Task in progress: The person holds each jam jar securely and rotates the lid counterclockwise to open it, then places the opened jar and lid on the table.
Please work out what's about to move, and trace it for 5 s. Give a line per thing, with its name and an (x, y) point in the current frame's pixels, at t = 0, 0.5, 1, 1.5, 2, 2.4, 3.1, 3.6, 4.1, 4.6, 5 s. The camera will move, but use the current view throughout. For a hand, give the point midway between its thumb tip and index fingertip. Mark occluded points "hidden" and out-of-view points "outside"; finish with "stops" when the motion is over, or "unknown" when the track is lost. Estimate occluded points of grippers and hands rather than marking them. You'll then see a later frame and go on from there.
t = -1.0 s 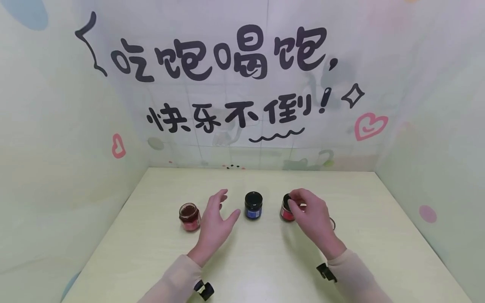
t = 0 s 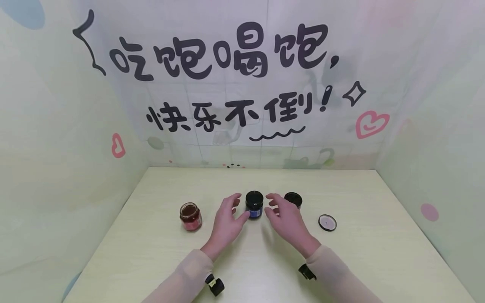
blue-labelled glass jam jar: (254, 209) (254, 209) (254, 209) (253, 209) (254, 210) (253, 210) (250, 211) (251, 212) (252, 215) (254, 219) (256, 222)
black jar lid with white lining: (254, 198) (254, 198) (254, 198) (253, 199) (254, 200) (255, 198) (256, 200) (257, 201) (261, 204) (265, 210) (267, 213)
left hand: (238, 202) (241, 203) (243, 205) (244, 205) (246, 206) (245, 204) (246, 206) (246, 207) (249, 212) (253, 215) (257, 220)
right hand: (258, 202) (256, 201) (256, 204) (256, 206) (255, 209) (254, 208) (257, 209) (257, 208) (255, 207) (259, 208) (259, 212)

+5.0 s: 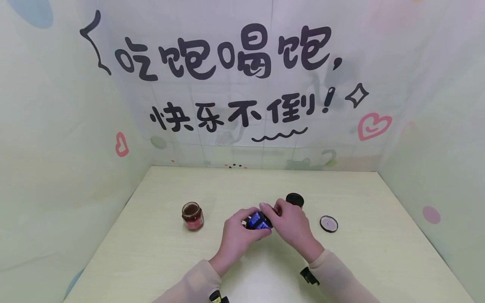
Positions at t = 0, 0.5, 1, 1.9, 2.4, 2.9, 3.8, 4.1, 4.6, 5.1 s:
right hand: (261, 212) (261, 212) (261, 211) (258, 211) (256, 211) (257, 212) (254, 209) (255, 212) (253, 211) (250, 211)

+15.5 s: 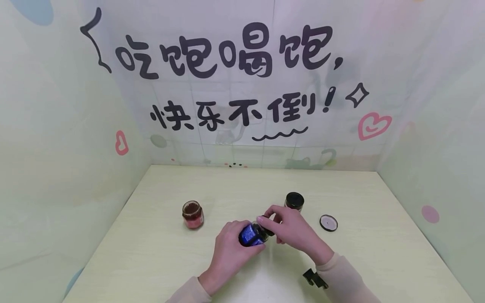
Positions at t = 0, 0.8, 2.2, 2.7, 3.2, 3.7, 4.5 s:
blue-labelled glass jam jar: (252, 235) (253, 235) (245, 226) (240, 222) (235, 219) (232, 216) (227, 214)
black jar lid with white lining: (266, 226) (266, 225) (270, 217) (272, 216) (275, 214) (279, 213) (290, 214)
left hand: (252, 235) (252, 235) (242, 227) (237, 223) (231, 219) (229, 215) (224, 214)
right hand: (253, 221) (254, 221) (257, 218) (259, 215) (263, 214) (267, 213) (282, 213)

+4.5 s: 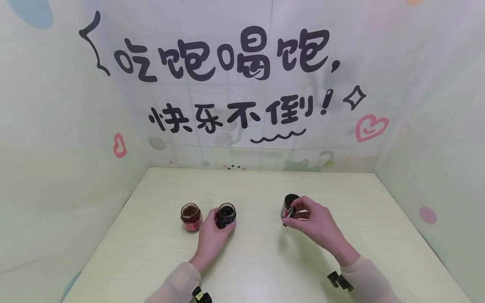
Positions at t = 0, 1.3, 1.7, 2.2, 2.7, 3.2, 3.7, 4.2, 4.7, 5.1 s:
black jar lid with white lining: (289, 215) (316, 216) (327, 218) (340, 219) (344, 222) (345, 225) stops
left hand: (223, 216) (222, 215) (221, 215) (220, 214) (218, 213) (217, 211) (217, 211) (218, 211) (217, 209) (218, 206)
right hand: (280, 215) (311, 220) (321, 220) (330, 216) (335, 218) (336, 221) (336, 225) (337, 225) (337, 224) (337, 216)

